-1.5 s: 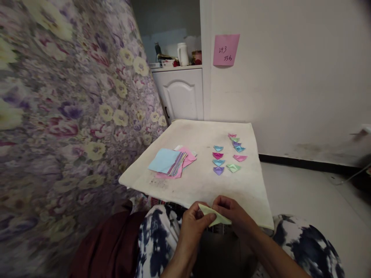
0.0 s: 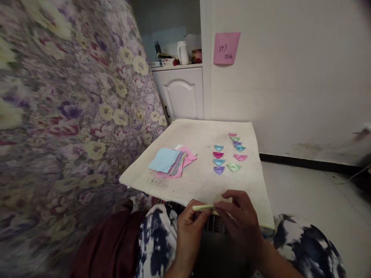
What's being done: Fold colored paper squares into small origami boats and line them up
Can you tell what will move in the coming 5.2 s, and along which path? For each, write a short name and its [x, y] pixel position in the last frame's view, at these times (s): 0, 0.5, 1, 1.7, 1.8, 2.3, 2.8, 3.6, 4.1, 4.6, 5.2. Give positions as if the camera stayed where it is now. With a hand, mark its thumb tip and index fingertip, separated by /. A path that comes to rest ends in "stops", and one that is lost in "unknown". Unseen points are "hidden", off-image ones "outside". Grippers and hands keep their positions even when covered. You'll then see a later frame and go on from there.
pale yellow-green folded origami paper: [208, 207] [207, 207] [209, 207] [207, 208] [206, 208] [206, 209] [205, 209] [203, 208] [199, 220] [196, 236] [202, 228]
left hand: [211, 209]/[211, 214] [210, 209]/[210, 207] [211, 209]/[210, 207] [210, 209]/[211, 207] [210, 209]/[211, 207] [209, 210]/[212, 205] [210, 212]/[208, 208] [210, 212]/[206, 209] [202, 224]/[201, 221] [204, 239]/[202, 233] [206, 236]/[206, 229]
right hand: [224, 208]/[216, 206] [224, 211]/[213, 207] [223, 209]/[216, 209] [219, 207]/[214, 212] [218, 210]/[212, 213] [216, 212]/[208, 215] [212, 217]/[209, 219] [211, 213]/[204, 212] [207, 228]/[197, 231] [210, 248]/[197, 246] [213, 238]/[207, 246]

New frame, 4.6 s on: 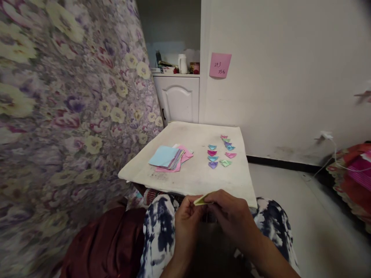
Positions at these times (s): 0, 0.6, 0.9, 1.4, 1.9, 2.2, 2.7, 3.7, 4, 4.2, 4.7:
pale yellow-green folded origami paper: [201, 201] [204, 197] [204, 204] [202, 212] [209, 217] [211, 219] [212, 211] [208, 193] stops
left hand: [206, 204]/[204, 201] [207, 203]/[206, 200] [201, 195]/[209, 202] [203, 199]/[211, 196] [206, 215]/[208, 195] [209, 222]/[211, 208] [209, 218]/[214, 219] [211, 197]/[209, 193] [211, 196]/[211, 194] [210, 195]/[209, 195] [212, 197]/[212, 198]
right hand: [212, 205]/[203, 203] [213, 203]/[209, 207] [214, 210]/[209, 215] [213, 213]/[207, 218] [216, 217]/[207, 223] [219, 217]/[211, 225] [222, 212]/[214, 221] [212, 195]/[213, 191] stops

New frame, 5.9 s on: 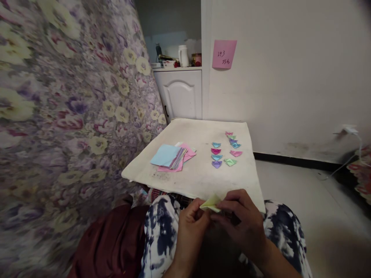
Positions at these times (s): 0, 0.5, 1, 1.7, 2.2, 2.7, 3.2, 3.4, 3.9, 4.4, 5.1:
pale yellow-green folded origami paper: [211, 204] [212, 203] [210, 202] [208, 199] [210, 200] [216, 207] [218, 211] [218, 213] [213, 204] [211, 205] [214, 213]
left hand: [212, 209]/[213, 213] [217, 207]/[218, 213] [212, 208]/[217, 206] [207, 199]/[212, 202] [212, 204]/[213, 205] [217, 209]/[217, 212] [217, 211]/[212, 200] [219, 213]/[216, 208] [215, 208]/[213, 206] [214, 208]/[215, 211] [216, 213]/[218, 216]
right hand: [219, 213]/[218, 207] [221, 206]/[216, 206] [220, 214]/[209, 209] [222, 205]/[222, 192] [214, 209]/[216, 202] [217, 199]/[218, 200] [214, 203]/[217, 206] [213, 206]/[216, 207] [216, 209]/[219, 212] [221, 211]/[218, 207] [222, 224]/[217, 216]

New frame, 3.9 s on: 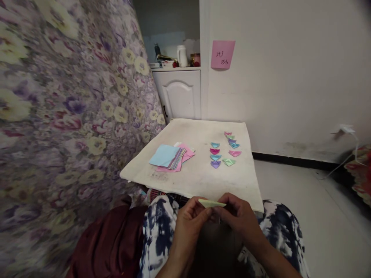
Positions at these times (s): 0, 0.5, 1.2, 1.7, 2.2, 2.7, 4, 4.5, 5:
pale yellow-green folded origami paper: [212, 204] [209, 205] [212, 213] [217, 216] [218, 217] [218, 218] [217, 212] [220, 203] [221, 199]
left hand: [214, 208]/[211, 206] [212, 208]/[213, 211] [214, 213]/[216, 216] [215, 216]/[213, 203] [216, 219]/[213, 204] [217, 218]/[214, 205] [216, 216]/[216, 202] [219, 205]/[216, 199] [219, 205]/[225, 204]
right hand: [214, 209]/[218, 212] [219, 211]/[216, 207] [220, 224]/[215, 216] [218, 210]/[220, 208] [222, 212]/[222, 209] [223, 210]/[221, 211] [224, 215]/[220, 215] [225, 219]/[224, 211] [221, 207]/[223, 208]

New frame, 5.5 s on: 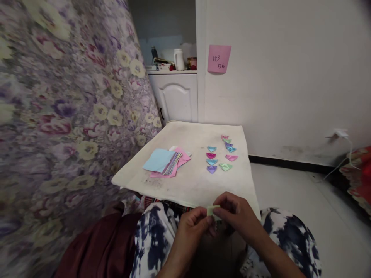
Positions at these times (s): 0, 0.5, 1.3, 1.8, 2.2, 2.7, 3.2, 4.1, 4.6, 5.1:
pale yellow-green folded origami paper: [213, 212] [210, 210] [205, 209] [203, 209] [201, 210] [202, 210] [204, 211] [201, 212] [200, 210] [198, 207]
left hand: [215, 216]/[217, 222] [216, 216]/[215, 216] [207, 214]/[206, 219] [206, 213]/[204, 218] [205, 215]/[203, 214] [205, 216]/[202, 214] [206, 216]/[202, 218] [204, 215]/[203, 217] [203, 214]/[199, 214] [203, 217]/[200, 206]
right hand: [214, 210]/[216, 209] [215, 206]/[220, 214] [207, 215]/[214, 219] [206, 216]/[209, 215] [207, 211]/[209, 214] [208, 208]/[210, 212] [208, 207]/[209, 207] [211, 213]/[211, 213] [210, 214]/[208, 212] [206, 213]/[204, 208]

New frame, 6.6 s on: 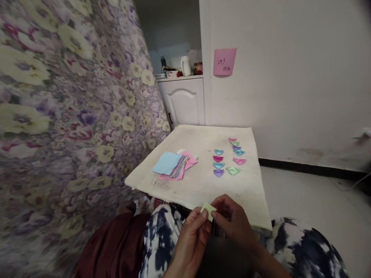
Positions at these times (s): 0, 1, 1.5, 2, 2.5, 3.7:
left hand: [208, 211]/[206, 212] [213, 215]/[213, 214] [217, 215]/[217, 223] [215, 215]/[215, 224] [212, 217]/[219, 222] [206, 209]/[211, 216]
right hand: [213, 214]/[213, 209] [219, 214]/[214, 217] [219, 214]/[215, 216] [219, 215]/[211, 216] [220, 219]/[210, 219] [214, 217]/[212, 219]

